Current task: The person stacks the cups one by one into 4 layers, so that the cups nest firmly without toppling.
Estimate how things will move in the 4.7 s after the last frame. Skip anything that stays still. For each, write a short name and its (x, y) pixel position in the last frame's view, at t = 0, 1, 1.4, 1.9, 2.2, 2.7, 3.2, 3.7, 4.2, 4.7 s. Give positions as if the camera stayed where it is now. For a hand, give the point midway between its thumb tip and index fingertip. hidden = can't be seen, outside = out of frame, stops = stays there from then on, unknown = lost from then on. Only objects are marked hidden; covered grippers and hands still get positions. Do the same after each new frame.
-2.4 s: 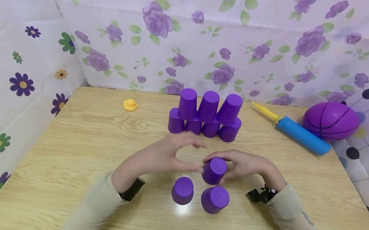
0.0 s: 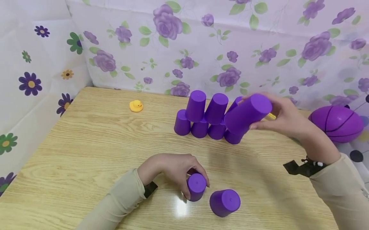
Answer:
purple plastic cup: (247, 114) (238, 85) stops
purple plastic cup: (196, 187) (196, 186) (196, 186) (196, 187) (196, 184) (186, 165) (179, 134) (177, 116) (190, 87) (205, 79)
left hand: (196, 190) (194, 188) (194, 188) (194, 188) (196, 183) (187, 162) (176, 133) (171, 110) (185, 81) (202, 73)
right hand: (243, 115) (233, 82) (231, 82) (245, 84) (252, 106) (222, 165) (222, 196) (220, 199) stops

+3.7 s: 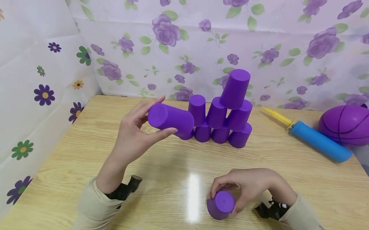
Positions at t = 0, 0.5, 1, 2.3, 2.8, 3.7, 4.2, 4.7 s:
purple plastic cup: (171, 120) (184, 91) (199, 83) (211, 87) (210, 87) (210, 88) (211, 88) hidden
purple plastic cup: (221, 205) (220, 205) (221, 205) (221, 205) (220, 205) (243, 178) hidden hidden
left hand: (167, 114) (179, 86) (197, 77) (208, 82) stops
right hand: (219, 204) (217, 205) (219, 204) (218, 204) (218, 204) (241, 164) unknown

